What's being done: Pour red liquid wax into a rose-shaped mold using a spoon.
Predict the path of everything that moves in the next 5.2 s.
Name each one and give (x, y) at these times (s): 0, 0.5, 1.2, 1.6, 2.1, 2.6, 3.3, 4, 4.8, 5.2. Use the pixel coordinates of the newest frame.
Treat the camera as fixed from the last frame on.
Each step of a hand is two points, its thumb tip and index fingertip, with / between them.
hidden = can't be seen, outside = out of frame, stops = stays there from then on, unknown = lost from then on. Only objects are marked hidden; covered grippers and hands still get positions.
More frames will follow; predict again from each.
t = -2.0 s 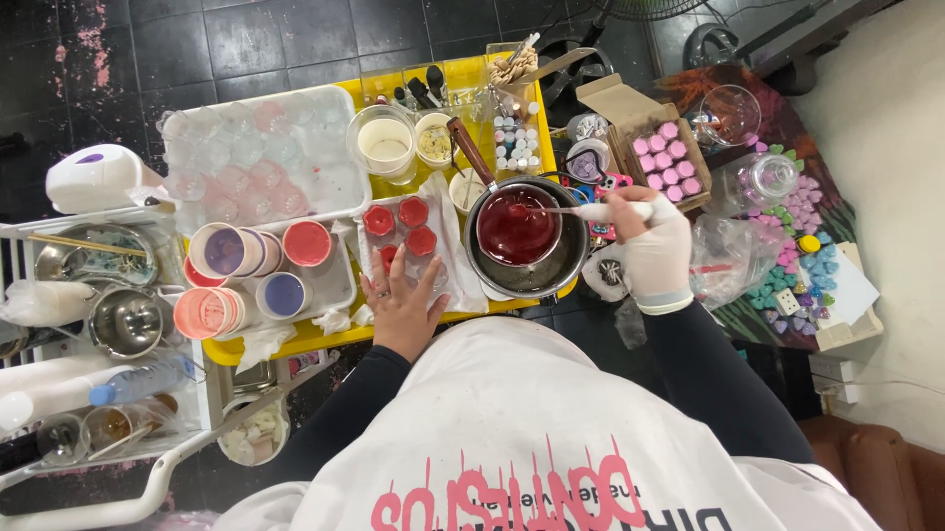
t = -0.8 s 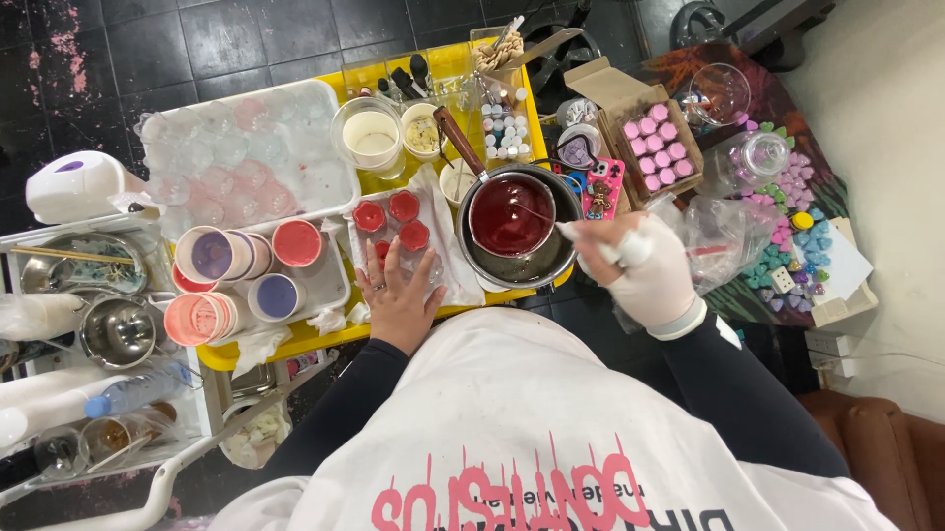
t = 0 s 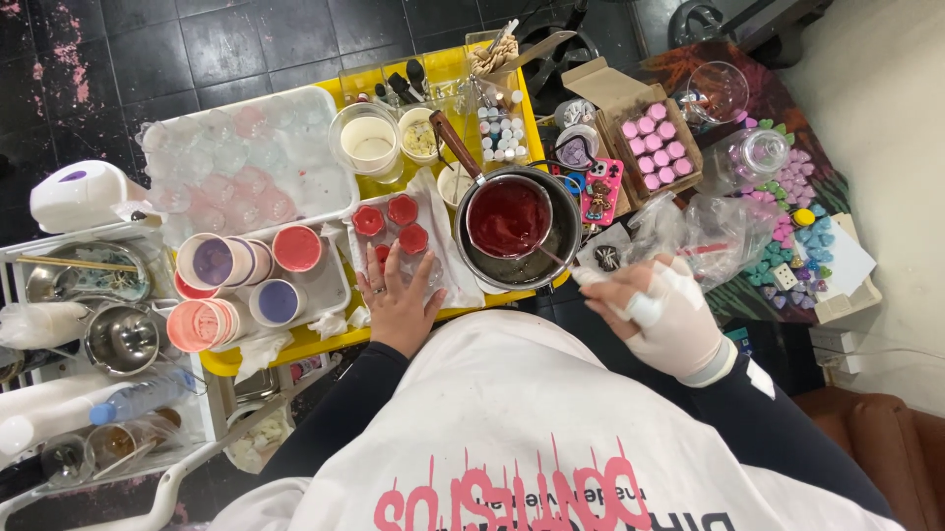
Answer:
metal spoon with white wrapped handle: (580, 274) (566, 226) (565, 225) (536, 221) (528, 220) (529, 227) (560, 222) (564, 207) (495, 195) (483, 198)
right hand: (590, 307)/(592, 292) (573, 241)/(578, 231) (567, 236)/(570, 230) (533, 238)/(536, 228) (530, 237)/(534, 229) (535, 239)/(536, 233) (562, 227)/(565, 221) (565, 207)/(577, 196) (478, 213)/(486, 193) (469, 217)/(473, 200)

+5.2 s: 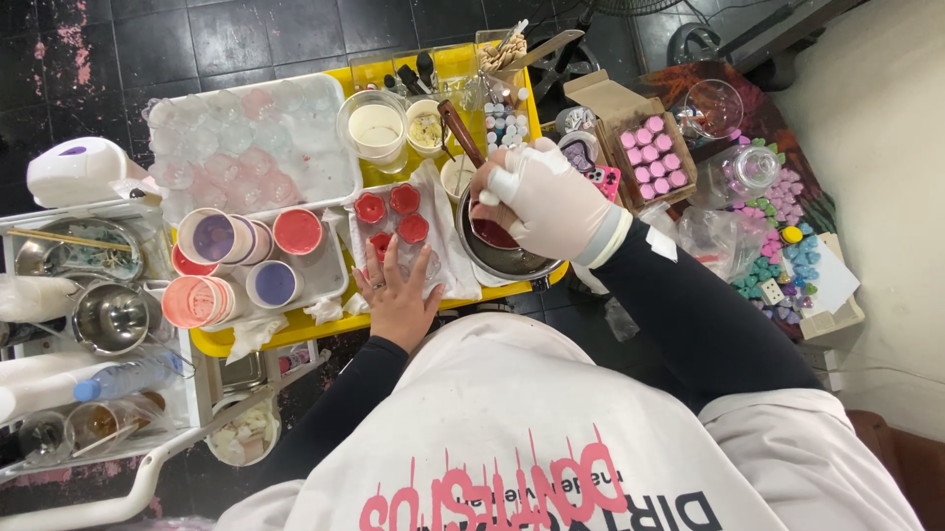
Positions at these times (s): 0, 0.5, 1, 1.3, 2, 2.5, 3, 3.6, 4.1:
metal spoon with white wrapped handle: (490, 196) (470, 207) (548, 194) (564, 238) (544, 259) (553, 259) (550, 256) (535, 245) (568, 220)
left hand: (440, 286)/(426, 248) (439, 287)/(426, 247) (437, 290)/(419, 251) (375, 277)/(365, 248) stops
right hand: (476, 215)/(481, 198) (464, 226)/(457, 200) (534, 211)/(540, 194) (561, 248)/(571, 239) (548, 278)/(549, 262) (560, 270)/(563, 262) (558, 261)/(561, 253) (542, 256)/(547, 250) (573, 231)/(576, 225)

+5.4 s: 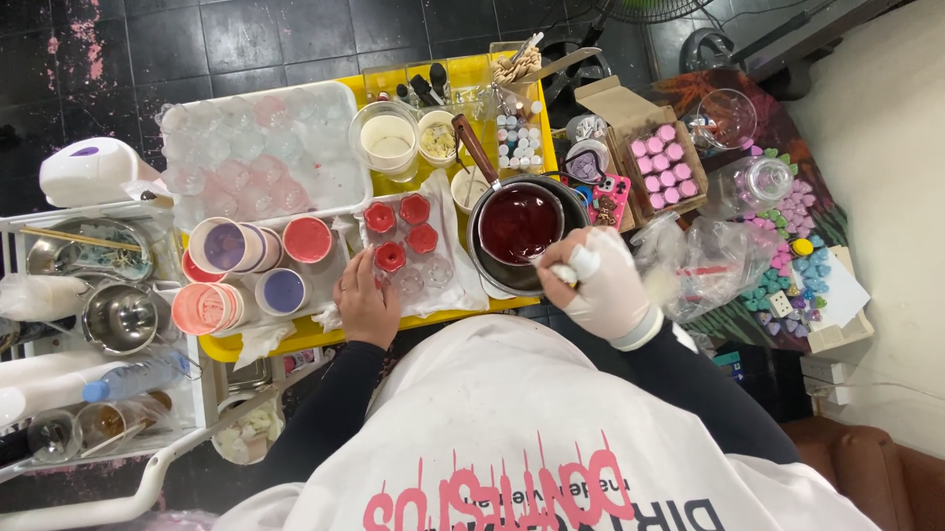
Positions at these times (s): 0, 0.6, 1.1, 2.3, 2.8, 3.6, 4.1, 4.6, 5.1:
metal spoon with white wrapped handle: (549, 267) (541, 256) (577, 215) (596, 216) (603, 234) (594, 222) (586, 215) (596, 211) (575, 215)
right hand: (545, 274)/(549, 269) (541, 266)/(548, 260) (594, 218)/(595, 210) (628, 220)/(630, 215) (639, 233)/(640, 225) (615, 224)/(618, 219) (613, 216)/(612, 210) (636, 210)/(634, 208) (604, 201)/(597, 203)

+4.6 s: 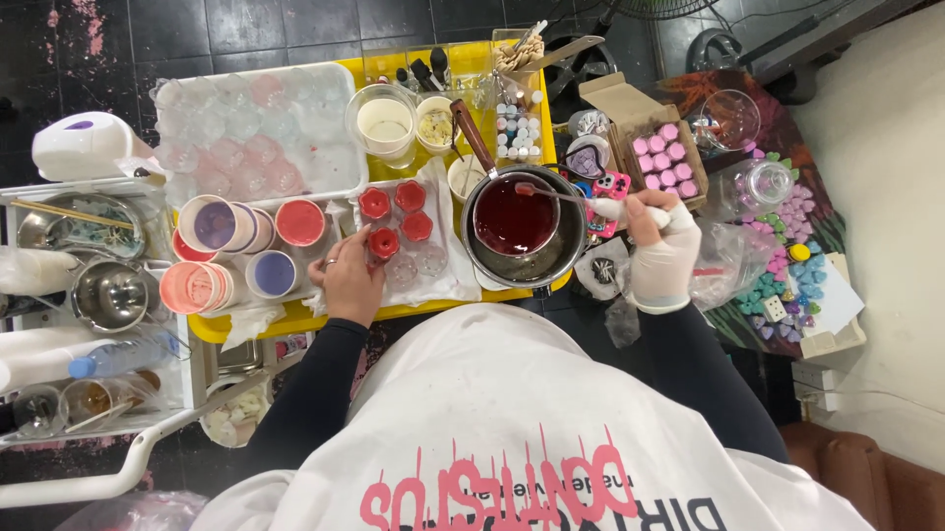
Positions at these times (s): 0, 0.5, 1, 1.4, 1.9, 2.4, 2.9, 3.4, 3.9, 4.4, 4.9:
metal spoon with white wrapped handle: (594, 204) (573, 207) (577, 210) (567, 211) (581, 209) (617, 210) (611, 231) (598, 254) (625, 217) (574, 218) (599, 216)
small red rose-shaped mold: (384, 242) (383, 240) (374, 240) (382, 241) (432, 221) (517, 203) (524, 214) (522, 220) (503, 222) (468, 236) (479, 226)
left hand: (381, 267)/(367, 229) (394, 261)/(364, 225) (388, 256)/(362, 232) (396, 260)/(369, 229) (442, 235)/(421, 203) (523, 224)/(503, 188) (526, 236)/(507, 198) (526, 242)/(507, 205) (511, 246)/(489, 211) (482, 261)/(454, 225) (489, 249)/(462, 216)
right hand: (634, 203)/(632, 202) (602, 194)/(595, 196) (605, 211)/(603, 211) (599, 196)/(592, 198) (624, 197)/(618, 201) (674, 197)/(674, 198) (646, 230)/(649, 234) (620, 260)/(633, 267) (680, 212)/(678, 213) (600, 206)/(598, 206) (641, 205)/(641, 208)

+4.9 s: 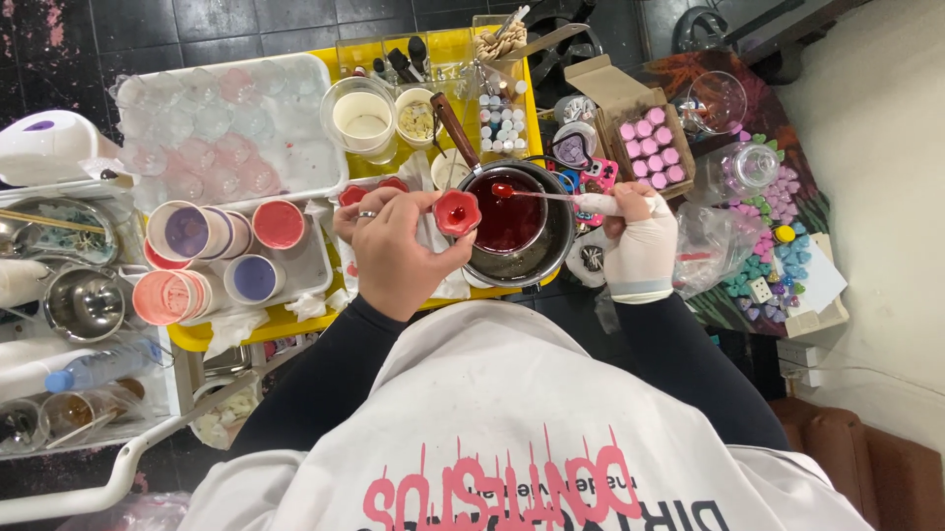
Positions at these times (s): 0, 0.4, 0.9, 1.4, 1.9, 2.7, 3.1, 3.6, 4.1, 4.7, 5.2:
metal spoon with white wrapped handle: (580, 201) (593, 212) (574, 253) (580, 245) (603, 219) (580, 210) (564, 207) (589, 207) (586, 240) (610, 229) (613, 215)
small red rose-shaped mold: (456, 214) (495, 206) (493, 211) (493, 213) (490, 217) (474, 226) (480, 230) (487, 225) (497, 217) (489, 222) (486, 225)
left hand: (468, 238)/(439, 204) (506, 229)/(479, 195) (505, 233)/(477, 200) (501, 238)/(476, 202) (499, 242)/(475, 205) (479, 247)/(463, 210) (486, 257)/(462, 215) (492, 250)/(473, 215) (505, 244)/(483, 205) (495, 247)/(475, 209) (494, 250)/(471, 210)
right hand: (623, 188)/(623, 191) (650, 201)/(648, 201) (596, 264)/(608, 272) (608, 255)/(622, 264) (664, 218)/(663, 218) (610, 202)/(607, 202) (597, 195)/(596, 197) (638, 197)/(638, 195) (627, 240)/(624, 242) (667, 232)/(664, 235) (656, 214)/(656, 216)

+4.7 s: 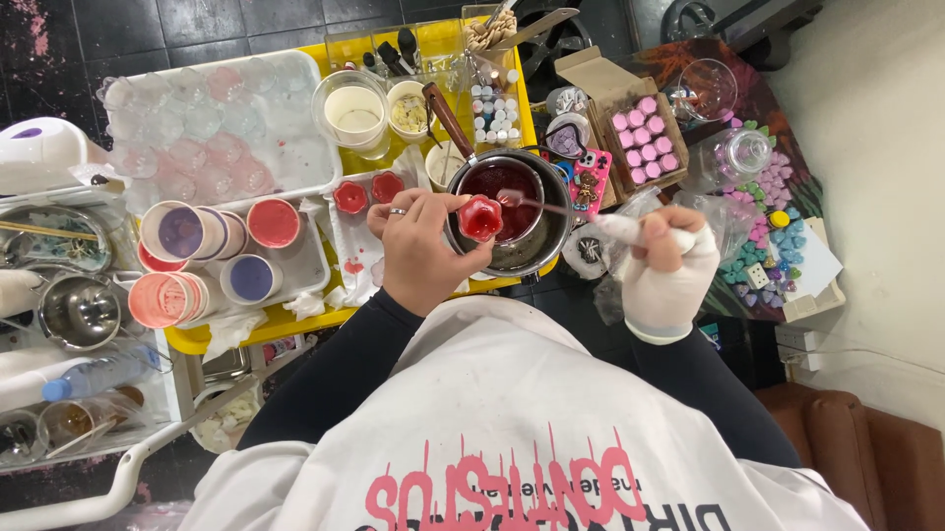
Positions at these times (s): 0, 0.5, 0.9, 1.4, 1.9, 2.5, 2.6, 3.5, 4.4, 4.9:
metal spoon with white wrapped handle: (601, 221) (604, 208) (561, 207) (567, 202) (586, 215) (572, 244) (572, 239) (583, 227) (586, 230) (605, 205)
small red rose-shaped mold: (480, 218) (477, 221) (478, 228) (469, 235) (488, 215) (491, 219) (491, 219) (492, 225) (482, 221) (475, 222)
left hand: (487, 243)/(465, 206) (485, 247)/(461, 207) (487, 259)/(465, 220) (477, 263)/(456, 224) (496, 241)/(473, 203) (500, 246)/(475, 208) (500, 247)/(475, 208) (500, 251)/(476, 212) (494, 242)/(464, 213) (489, 245)/(459, 211)
right hand: (658, 223)/(655, 226) (646, 205)/(647, 207) (586, 201)/(582, 201) (606, 191)/(602, 192) (638, 207)/(640, 205) (612, 243)/(616, 245) (615, 240)/(616, 240) (631, 222)/(632, 221) (639, 226)/(637, 227) (657, 200)/(654, 202)

